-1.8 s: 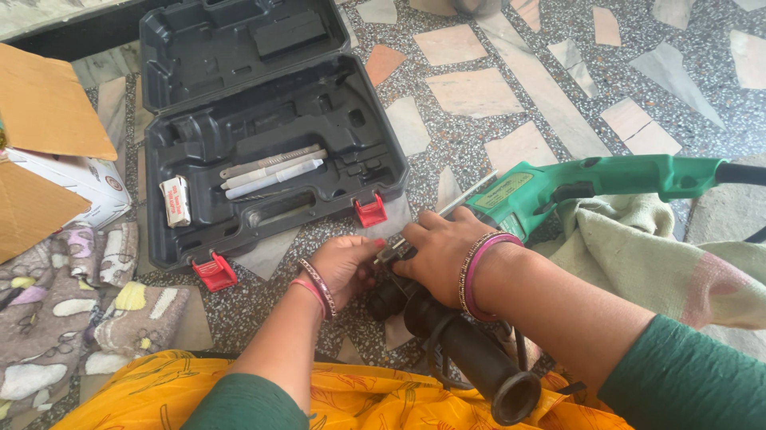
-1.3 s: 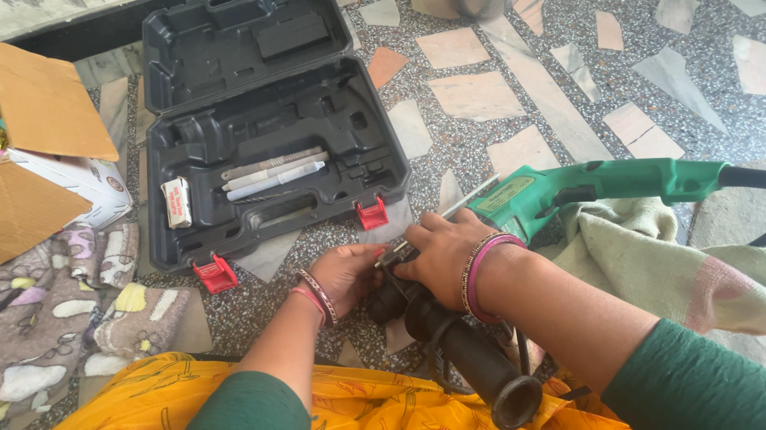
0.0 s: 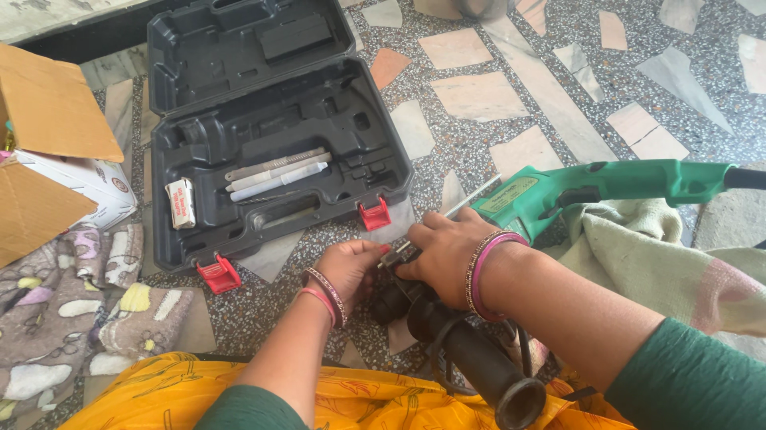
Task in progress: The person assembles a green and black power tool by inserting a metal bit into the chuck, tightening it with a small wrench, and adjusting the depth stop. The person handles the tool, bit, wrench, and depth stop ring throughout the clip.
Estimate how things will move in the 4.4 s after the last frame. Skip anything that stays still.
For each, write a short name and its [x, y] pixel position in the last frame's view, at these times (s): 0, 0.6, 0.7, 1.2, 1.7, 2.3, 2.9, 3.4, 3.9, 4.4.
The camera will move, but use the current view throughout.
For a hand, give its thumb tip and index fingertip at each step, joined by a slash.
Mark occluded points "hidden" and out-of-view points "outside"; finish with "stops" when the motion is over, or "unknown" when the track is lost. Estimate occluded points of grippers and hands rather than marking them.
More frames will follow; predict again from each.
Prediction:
left hand: [385, 249]/[383, 258] [394, 254]/[390, 266] [394, 252]/[390, 267] [392, 251]/[389, 266] [392, 249]/[387, 267] [382, 250]/[383, 257] [378, 267]/[391, 255] [381, 253]/[394, 249] [378, 257]/[387, 254] [387, 251]/[395, 254]
right hand: [435, 289]/[403, 276] [441, 289]/[401, 276] [448, 288]/[401, 278] [445, 268]/[400, 257] [435, 288]/[399, 270] [400, 317]/[403, 272] [400, 313]/[401, 270] stops

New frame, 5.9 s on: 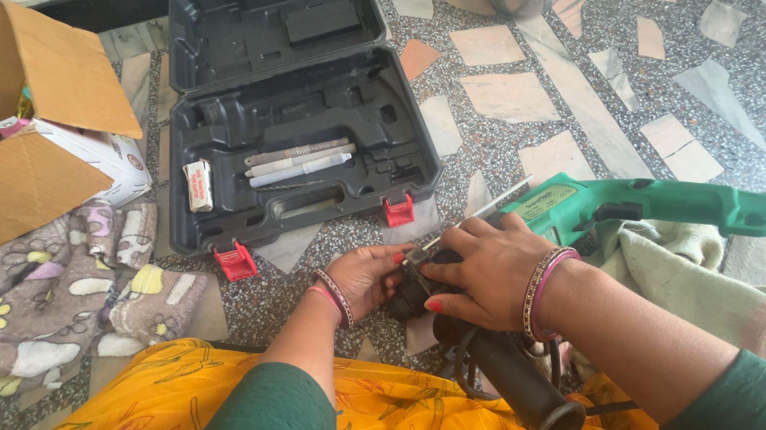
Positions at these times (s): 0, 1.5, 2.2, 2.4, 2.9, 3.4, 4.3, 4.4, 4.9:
left hand: [402, 255]/[417, 250] [415, 242]/[410, 252] [411, 245]/[407, 265] [414, 245]/[413, 262] [406, 260]/[419, 255] [406, 259]/[419, 256] [406, 255]/[414, 256] stops
right hand: [433, 310]/[429, 274] [430, 305]/[426, 271] [431, 308]/[429, 274] [431, 306]/[428, 273] [432, 307]/[428, 276] [447, 305]/[439, 244] [442, 300]/[427, 258] [445, 301]/[428, 260] [428, 305]/[428, 266]

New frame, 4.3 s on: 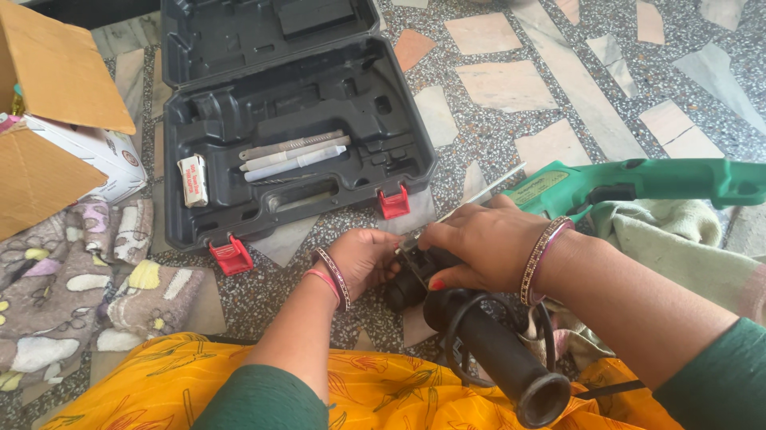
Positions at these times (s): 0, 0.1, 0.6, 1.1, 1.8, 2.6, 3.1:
right hand: [436, 289]/[421, 247] [438, 289]/[422, 249] [421, 293]/[422, 256] [409, 322]/[427, 261] [423, 307]/[421, 262] stops

